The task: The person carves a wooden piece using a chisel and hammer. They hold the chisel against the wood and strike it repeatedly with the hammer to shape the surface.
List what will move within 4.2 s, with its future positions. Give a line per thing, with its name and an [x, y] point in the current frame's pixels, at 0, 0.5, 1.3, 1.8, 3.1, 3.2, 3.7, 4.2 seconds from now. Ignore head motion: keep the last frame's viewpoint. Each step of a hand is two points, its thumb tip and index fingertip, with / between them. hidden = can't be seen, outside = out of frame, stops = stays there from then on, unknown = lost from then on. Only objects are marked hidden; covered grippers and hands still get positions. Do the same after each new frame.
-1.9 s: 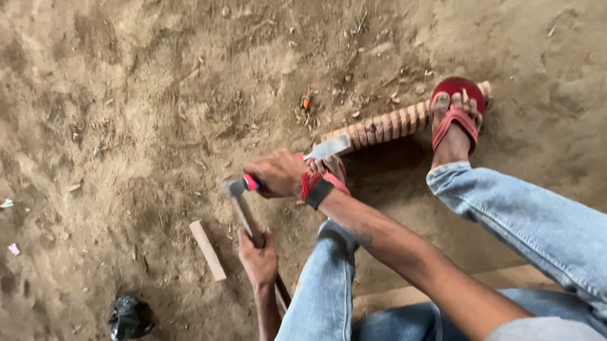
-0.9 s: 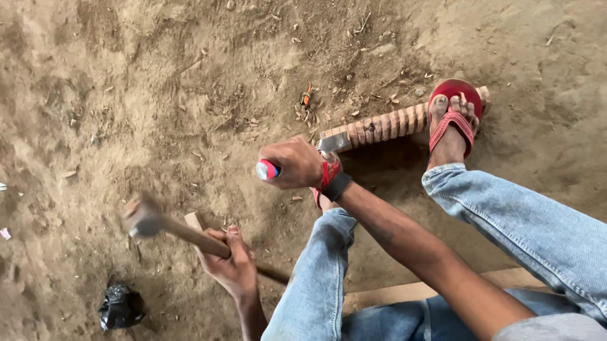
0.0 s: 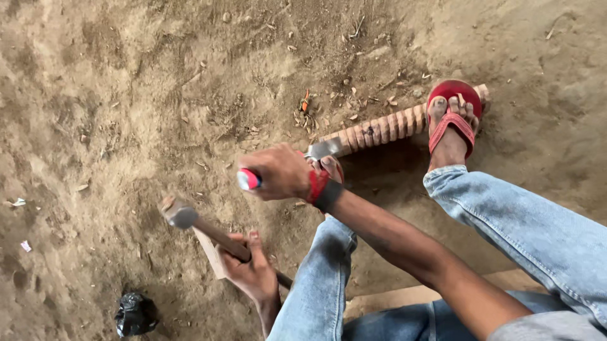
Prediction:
hammer with wooden handle: [218, 239] [236, 240] [209, 226] [246, 208] [256, 182] [253, 195] [236, 247] [247, 238]
chisel with pink and blue handle: [287, 164] [288, 151] [287, 154] [289, 151] [301, 136] [299, 137] [287, 161] [283, 150]
left hand: [252, 234]/[242, 238] [264, 238]/[257, 242] [242, 225]/[237, 223] [260, 219]/[252, 221] [255, 217]/[246, 210] [261, 221]/[251, 220] [264, 255]/[253, 257] [275, 249]/[266, 249]
right hand: [250, 179]/[252, 174] [245, 164]/[248, 159] [249, 163]/[247, 161] [252, 162]/[250, 157] [264, 152]/[262, 139] [262, 148]/[268, 140] [249, 181]/[254, 174] [246, 163]/[245, 158]

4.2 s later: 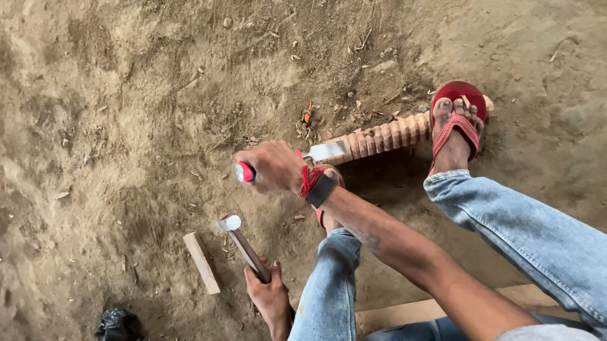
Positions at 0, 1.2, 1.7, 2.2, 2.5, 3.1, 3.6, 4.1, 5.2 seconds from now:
hammer with wooden handle: [247, 252] [223, 224] [186, 230] [225, 206] [167, 223] [239, 189] [196, 229] [225, 233] [196, 213]
chisel with pink and blue handle: [288, 161] [287, 159] [286, 158] [289, 158] [290, 158] [302, 146] [274, 156] [281, 144] [280, 154]
left hand: [276, 264]/[266, 264] [246, 224]/[237, 221] [220, 229]/[214, 228] [244, 222]/[240, 220] [215, 221]/[210, 224] [251, 212]/[241, 218] [229, 229]/[215, 233] [252, 232]/[238, 231] [220, 214]/[211, 210]
right hand: [249, 175]/[248, 170] [248, 173]/[246, 167] [244, 169]/[247, 164] [248, 169]/[250, 162] [250, 168]/[254, 160] [264, 152]/[268, 142] [224, 167]/[231, 158] [234, 142]/[241, 140] [232, 155]/[236, 151]

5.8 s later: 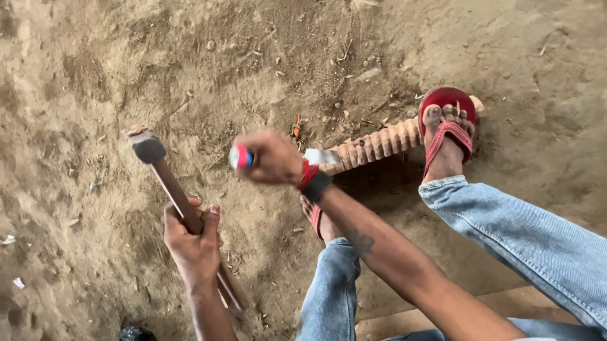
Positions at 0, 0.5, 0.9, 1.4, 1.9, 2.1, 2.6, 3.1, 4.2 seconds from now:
hammer with wooden handle: [180, 201] [196, 211] [229, 157] [202, 159] [233, 155] [234, 156] [219, 177] [209, 221] [189, 248]
chisel with pink and blue handle: [280, 157] [283, 154] [279, 128] [284, 122] [278, 129] [289, 116] [296, 91] [285, 187] [275, 174]
left hand: [215, 212]/[199, 207] [225, 215]/[212, 209] [232, 187]/[222, 184] [225, 184]/[216, 181] [226, 186]/[215, 174] [237, 189]/[227, 185] [236, 202]/[226, 202] [234, 227]/[221, 220] [217, 240]/[208, 243]
right hand: [240, 167]/[246, 161] [243, 162]/[248, 157] [251, 129]/[257, 125] [253, 125]/[261, 118] [250, 131]/[255, 125] [263, 116]/[265, 117] [265, 93]/[275, 88] [244, 205]/[253, 204] [236, 189]/[234, 186]

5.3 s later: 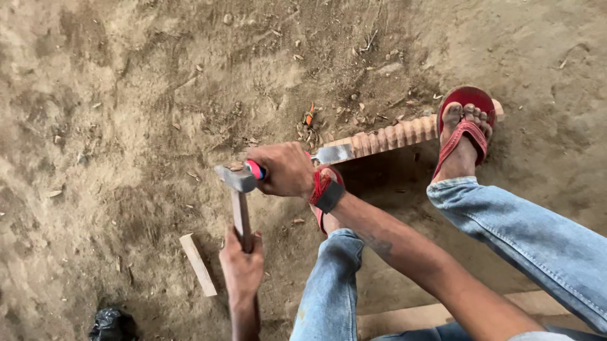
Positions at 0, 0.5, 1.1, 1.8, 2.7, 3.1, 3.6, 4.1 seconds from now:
hammer with wooden handle: [241, 216] [225, 224] [180, 245] [196, 245] [214, 246] [223, 243] [202, 227] [238, 222]
chisel with pink and blue handle: [296, 162] [297, 166] [304, 159] [288, 181] [290, 158] [299, 184] [287, 161] [291, 156]
left hand: [255, 235]/[245, 234] [247, 234]/[236, 236] [233, 234]/[226, 237] [225, 238]/[210, 240] [241, 241]/[226, 238] [251, 238]/[235, 235] [234, 224]/[221, 218] [252, 227]/[240, 218]
right hand: [253, 174]/[254, 167] [259, 181]/[259, 174] [264, 173]/[270, 164] [244, 198]/[251, 193] [248, 166]/[246, 161] [255, 205]/[263, 203] [240, 169]/[242, 166] [246, 165]/[247, 159]

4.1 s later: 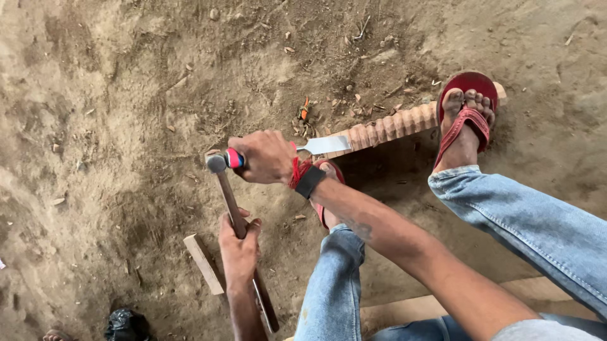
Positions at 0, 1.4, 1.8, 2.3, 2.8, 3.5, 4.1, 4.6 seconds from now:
hammer with wooden handle: [236, 220] [172, 203] [220, 200] [224, 235] [236, 243] [215, 261] [254, 250] [247, 254]
chisel with pink and blue handle: [286, 151] [296, 135] [356, 77] [298, 184] [292, 181] [290, 176] [293, 177] [297, 180]
left hand: [251, 224]/[238, 215] [218, 206]/[203, 200] [238, 220]/[225, 221] [248, 238]/[233, 231] [256, 240]/[241, 234] [246, 252]/[233, 250] [268, 252]/[258, 244] [266, 258]/[256, 257]
right hand: [241, 161]/[241, 156] [257, 136]/[260, 130] [325, 71]/[333, 72] [258, 213]/[258, 208] [254, 207]/[254, 198] [248, 194]/[248, 188] [248, 198]/[249, 191] [261, 202]/[262, 193]

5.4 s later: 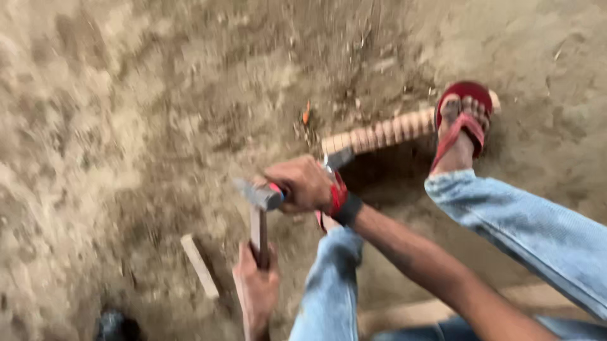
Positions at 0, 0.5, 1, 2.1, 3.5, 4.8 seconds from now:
hammer with wooden handle: [259, 230] [274, 224] [276, 222] [316, 199] [377, 151] [362, 136]
chisel with pink and blue handle: [307, 175] [370, 160] [413, 129] [426, 160] [408, 113] [398, 91]
left hand: [267, 250]/[257, 249] [286, 240]/[274, 238] [289, 238]/[276, 236] [317, 217]/[304, 201] [348, 181]/[332, 167] [337, 142]/[346, 118]
right hand: [272, 192]/[275, 184] [340, 160]/[350, 155] [430, 112]/[441, 101] [424, 155]/[429, 148] [487, 97]/[483, 87] [391, 97]/[400, 93]

